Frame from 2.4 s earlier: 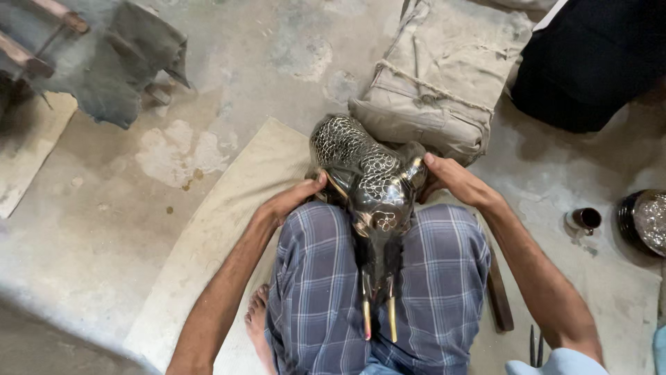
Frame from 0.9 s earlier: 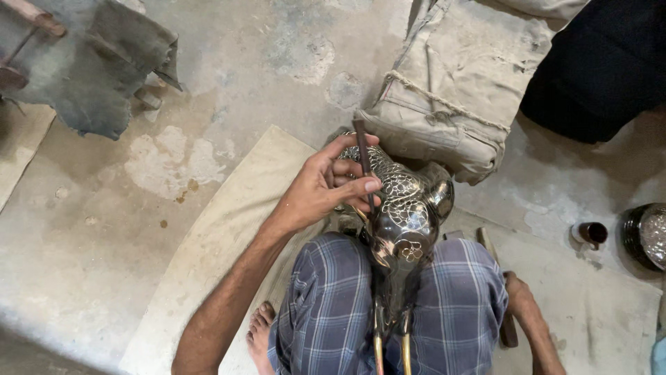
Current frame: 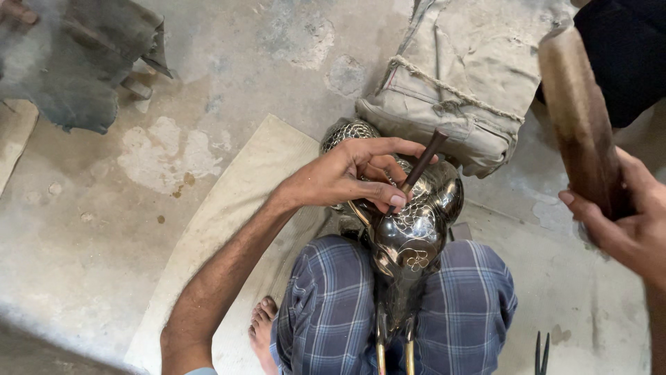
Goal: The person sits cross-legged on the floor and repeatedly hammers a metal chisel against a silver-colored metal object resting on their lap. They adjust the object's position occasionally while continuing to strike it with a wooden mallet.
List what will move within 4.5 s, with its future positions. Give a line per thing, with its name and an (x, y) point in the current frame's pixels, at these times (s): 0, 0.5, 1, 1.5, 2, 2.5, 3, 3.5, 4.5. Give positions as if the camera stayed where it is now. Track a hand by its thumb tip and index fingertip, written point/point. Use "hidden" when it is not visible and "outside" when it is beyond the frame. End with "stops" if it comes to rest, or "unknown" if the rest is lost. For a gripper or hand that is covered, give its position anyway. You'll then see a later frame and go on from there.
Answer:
thin dark metal chisel: (417, 172) (415, 174) (411, 168) (395, 162) (392, 162) (381, 160) (378, 160) (402, 157) (411, 160)
flat wooden mallet stick: (585, 130) (555, 99) (533, 81) (555, 46) (502, 68) (451, 44) (454, 66) (494, 108) (530, 72)
left hand: (399, 201)/(425, 151) (394, 205)/(422, 153) (399, 200)/(415, 145) (393, 192)/(397, 139) (392, 191)/(392, 140) (388, 186)/(378, 147) (388, 185)/(375, 149) (404, 186)/(398, 138) (409, 191)/(408, 141)
right hand: (567, 196)/(594, 147) (581, 159)/(579, 95) (564, 149)/(553, 84) (564, 110)/(558, 46) (553, 101)/(521, 50) (522, 91)/(482, 49) (503, 88)/(469, 32) (555, 138)/(527, 98) (559, 134)/(545, 81)

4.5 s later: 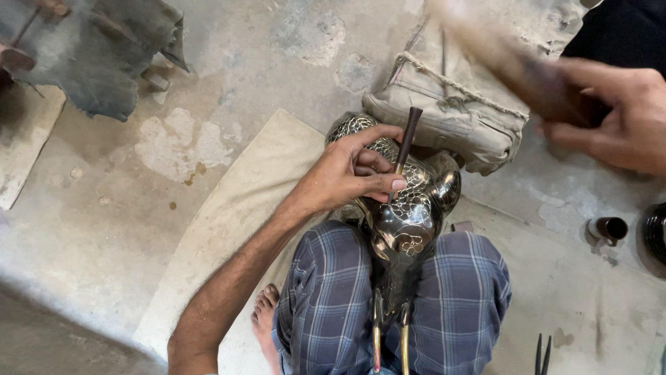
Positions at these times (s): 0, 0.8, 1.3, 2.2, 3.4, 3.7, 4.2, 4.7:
thin dark metal chisel: (404, 154) (408, 158) (406, 155) (421, 182) (392, 153) (392, 151) (386, 155) (374, 154)
flat wooden mallet stick: (520, 71) (506, 110) (558, 66) (627, 95) (533, 66) (492, 56) (504, 25) (450, 41)
left hand: (401, 183)/(402, 136) (399, 187)/(409, 137) (400, 185)/(408, 132) (398, 202)/(431, 163) (392, 181)/(392, 131) (391, 183)/(390, 135) (387, 183)/(385, 135) (382, 181)/(371, 140)
right hand: (551, 133)/(537, 81) (551, 148)/(530, 92) (567, 136)/(558, 74) (568, 173)/(574, 127) (564, 126)/(541, 71) (543, 108)/(510, 58) (527, 79)/(505, 18) (514, 82)/(476, 29)

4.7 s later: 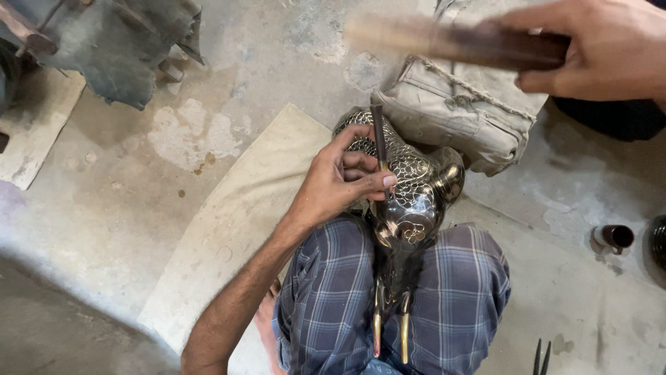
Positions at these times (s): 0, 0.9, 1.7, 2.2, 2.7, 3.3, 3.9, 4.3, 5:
thin dark metal chisel: (381, 151) (388, 149) (394, 151) (396, 151) (408, 151) (433, 173) (443, 198) (396, 154) (399, 155)
flat wooden mallet stick: (460, 44) (449, 63) (462, 58) (480, 77) (498, 83) (519, 146) (576, 196) (513, 150) (517, 53)
left hand: (388, 177)/(378, 137) (395, 175)/(385, 136) (400, 176)/(388, 129) (400, 178)/(394, 135) (403, 185)/(404, 135) (411, 200)/(438, 151) (406, 207)/(444, 179) (398, 180)/(397, 136) (399, 182)/(399, 138)
right hand: (522, 86)/(486, 33) (514, 106)/(479, 43) (527, 97)/(495, 37) (547, 111)/(512, 54) (542, 141)/(524, 84) (550, 190)/(561, 134) (559, 186)/(582, 168) (537, 196)/(542, 145) (555, 110)/(541, 49)

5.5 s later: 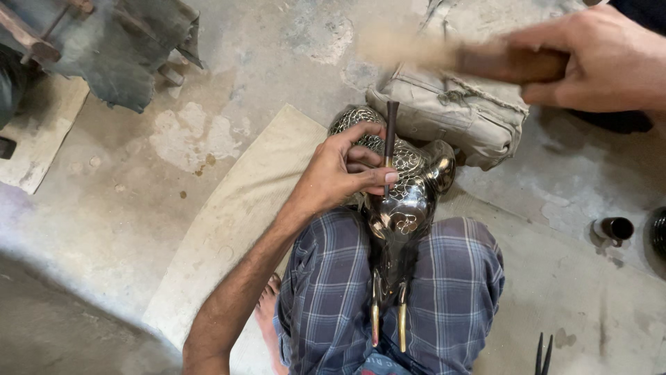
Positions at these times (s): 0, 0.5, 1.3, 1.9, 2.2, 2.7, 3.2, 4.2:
thin dark metal chisel: (389, 148) (381, 149) (378, 147) (380, 148) (384, 145) (412, 148) (442, 174) (395, 146)
flat wooden mallet stick: (466, 56) (450, 76) (458, 105) (456, 62) (481, 22) (528, 71) (527, 169) (512, 158)
left hand: (391, 175)/(387, 133) (388, 174)/(379, 140) (390, 168)/(375, 133) (391, 172)/(377, 139) (393, 169)/(383, 134) (405, 181)/(411, 130) (414, 199)/(451, 158) (399, 177)/(396, 131)
right hand: (531, 95)/(504, 49) (524, 88)/(483, 44) (532, 114)/(492, 80) (525, 84)/(495, 34) (524, 85)/(508, 29) (545, 136)/(538, 73) (558, 200)/(575, 152) (533, 204)/(535, 149)

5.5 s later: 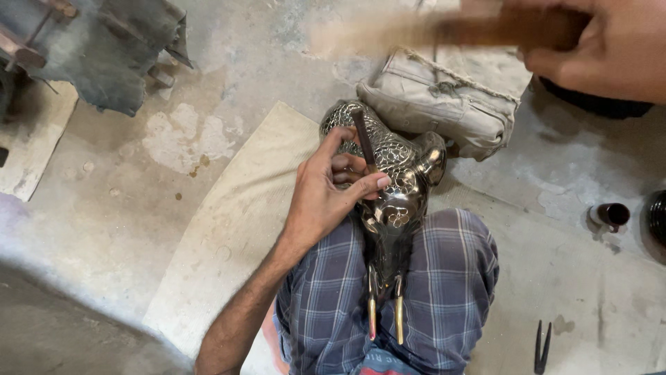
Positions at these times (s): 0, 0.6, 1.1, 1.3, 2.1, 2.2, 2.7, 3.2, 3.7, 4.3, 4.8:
thin dark metal chisel: (367, 151) (364, 149) (367, 149) (372, 146) (386, 145) (388, 146) (411, 148) (425, 156) (448, 182) (428, 155) (400, 148)
flat wooden mallet stick: (453, 31) (464, 105) (453, 62) (453, 63) (495, 87) (522, 42) (559, 69) (574, 122) (567, 168) (523, 178) (502, 128)
left hand: (383, 179)/(363, 140) (382, 171)/(357, 137) (385, 173)/(362, 140) (388, 173)/(365, 137) (394, 175)/(380, 127) (396, 177)/(385, 129) (406, 182)/(411, 131) (410, 191)/(424, 140) (415, 210)/(452, 171) (407, 186)/(434, 140) (404, 177)/(398, 125)
right hand: (534, 70)/(494, 26) (558, 103)/(493, 80) (532, 70)/(504, 27) (531, 69)/(505, 28) (559, 98)/(525, 55) (550, 94)/(519, 48) (546, 145)/(547, 82) (529, 180)/(551, 128) (519, 206)/(565, 174) (522, 206)/(542, 163) (541, 172)/(526, 114)

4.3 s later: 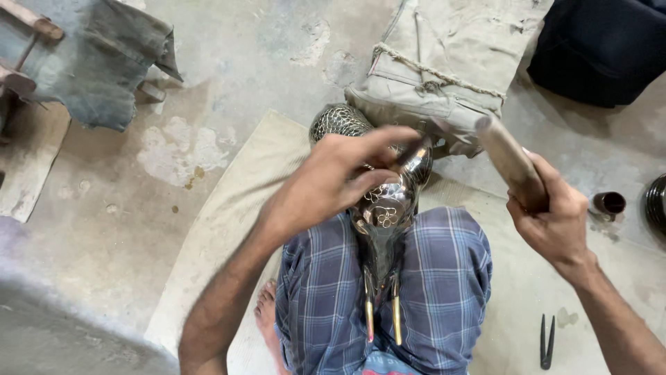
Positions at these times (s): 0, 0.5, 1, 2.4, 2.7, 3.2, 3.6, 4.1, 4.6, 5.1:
thin dark metal chisel: (413, 149) (386, 144) (368, 152) (353, 150) (356, 148) (365, 147) (372, 144) (390, 146) (404, 154) (425, 166)
flat wooden mallet stick: (514, 167) (488, 118) (454, 79) (436, 76) (429, 66) (423, 71) (444, 72) (473, 92) (481, 114) (501, 145)
left hand: (394, 181)/(417, 134) (392, 173)/(383, 121) (381, 174)/(363, 137) (377, 169)/(352, 141) (381, 171)/(354, 137) (385, 170)/(363, 136) (386, 172)/(370, 134) (393, 179)/(385, 133) (402, 186)/(403, 136) (408, 196)/(424, 145)
right hand: (516, 194)/(532, 150) (531, 158)/(511, 101) (535, 88)/(477, 46) (511, 94)/(473, 67) (518, 50)/(450, 18) (499, 63)/(434, 18) (521, 83)/(490, 34) (543, 113)/(503, 62) (537, 147)/(510, 88) (531, 186)/(543, 136)

